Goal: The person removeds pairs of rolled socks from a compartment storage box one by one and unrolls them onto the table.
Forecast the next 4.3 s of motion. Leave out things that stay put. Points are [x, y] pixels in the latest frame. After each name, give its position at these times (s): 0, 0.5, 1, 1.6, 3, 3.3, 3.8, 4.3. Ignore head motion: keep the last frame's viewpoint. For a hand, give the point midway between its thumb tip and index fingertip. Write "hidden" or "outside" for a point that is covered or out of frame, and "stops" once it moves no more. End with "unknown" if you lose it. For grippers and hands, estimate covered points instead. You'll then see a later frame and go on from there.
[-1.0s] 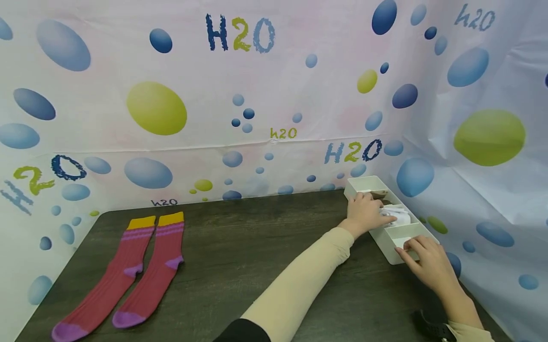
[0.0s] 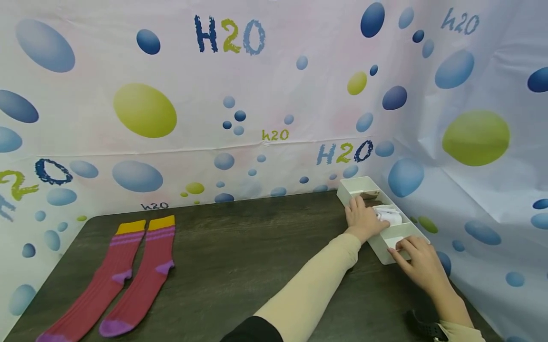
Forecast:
white sock with black stripes: [390, 215] [390, 215] [391, 216] [396, 208] [377, 216] [367, 212] [350, 217] [335, 240]
white sock with black stripes: [390, 218] [390, 218] [391, 218] [395, 211] [380, 220] [369, 216] [350, 223] [336, 246]
left hand: [381, 223] [378, 222] [381, 220] [387, 206] [364, 212] [354, 208] [339, 212] [326, 231]

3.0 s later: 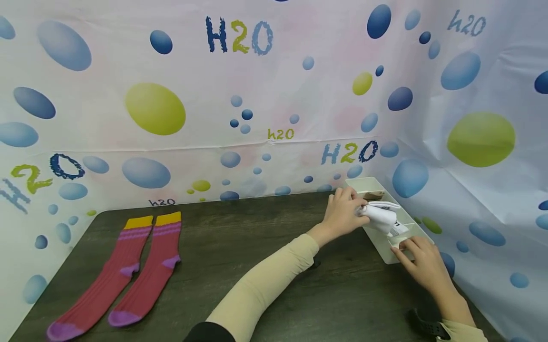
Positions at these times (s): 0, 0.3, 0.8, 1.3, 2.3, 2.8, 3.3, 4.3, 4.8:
white sock with black stripes: [381, 215] [371, 210] [355, 215] [339, 237] [305, 249] [303, 250] [299, 251] [302, 252] [297, 250]
white sock with black stripes: [384, 219] [373, 214] [355, 221] [340, 243] [307, 259] [307, 263] [304, 264] [292, 279] [281, 274]
left hand: [368, 211] [358, 207] [343, 211] [330, 229] [297, 237] [295, 237] [291, 237] [297, 253] [289, 244]
right hand: [399, 253] [397, 253] [398, 253] [398, 254] [397, 253] [371, 242] [329, 258] [307, 286] [297, 288]

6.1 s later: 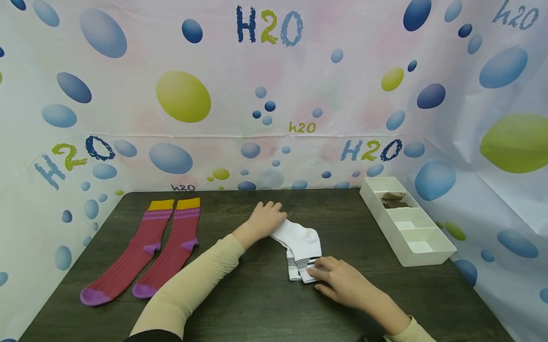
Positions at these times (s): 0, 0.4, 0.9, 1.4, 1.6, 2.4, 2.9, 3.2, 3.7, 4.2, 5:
white sock with black stripes: [300, 237] [296, 236] [295, 237] [293, 236] [291, 236] [282, 237] [273, 239] [267, 238] [262, 237] [248, 235] [224, 236]
white sock with black stripes: [291, 254] [290, 252] [289, 252] [288, 251] [286, 252] [282, 251] [277, 252] [274, 250] [271, 244] [259, 236] [237, 234]
left hand: [282, 219] [274, 217] [264, 218] [263, 222] [260, 221] [245, 237] [236, 257] [237, 268] [242, 282] [244, 291] [230, 292]
right hand: [310, 281] [310, 280] [310, 280] [309, 280] [306, 282] [308, 270] [304, 259] [299, 245] [287, 225] [266, 216] [235, 213]

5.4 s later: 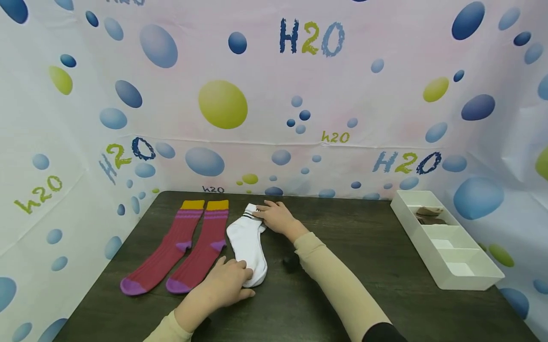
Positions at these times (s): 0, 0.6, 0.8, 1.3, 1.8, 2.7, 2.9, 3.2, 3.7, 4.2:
white sock with black stripes: [246, 239] [244, 239] [244, 239] [244, 239] [242, 239] [245, 233] [250, 233] [262, 239] [273, 245] [276, 248]
white sock with black stripes: [258, 238] [256, 238] [256, 238] [244, 243] stops
left hand: [249, 292] [254, 277] [254, 277] [251, 280] [241, 271] [242, 256] [245, 257] [254, 262] [266, 272] [283, 287]
right hand: [256, 216] [257, 218] [257, 218] [257, 218] [255, 215] [253, 201] [258, 200] [270, 205] [287, 218] [294, 230]

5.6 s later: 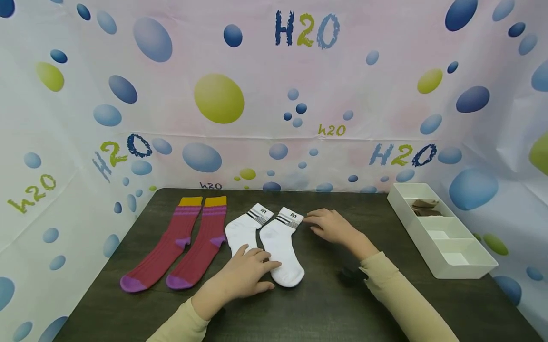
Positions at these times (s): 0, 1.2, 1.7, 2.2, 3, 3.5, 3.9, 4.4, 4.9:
left hand: [276, 277] [263, 241] [285, 234] [326, 224] [392, 202] [415, 200] [424, 198] [420, 204] [420, 207]
right hand: [308, 225] [407, 233] [442, 253] [456, 260] [455, 262] [459, 259] stops

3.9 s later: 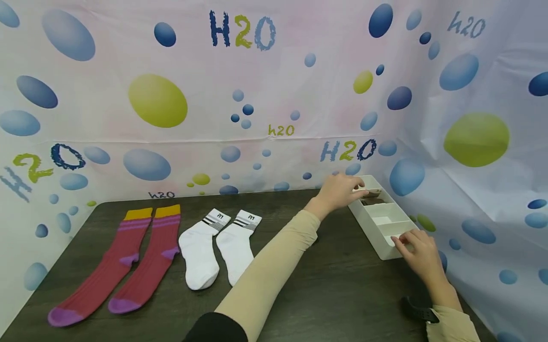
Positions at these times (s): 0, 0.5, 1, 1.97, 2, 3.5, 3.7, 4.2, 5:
rolled brown socks: [372, 197] [372, 197] [373, 195] [373, 195] [374, 195] [376, 196] [377, 195] [381, 189] [370, 191]
left hand: [366, 190] [365, 195] [366, 198] [366, 202] [366, 202] [367, 200] [368, 201] [375, 192] [364, 192]

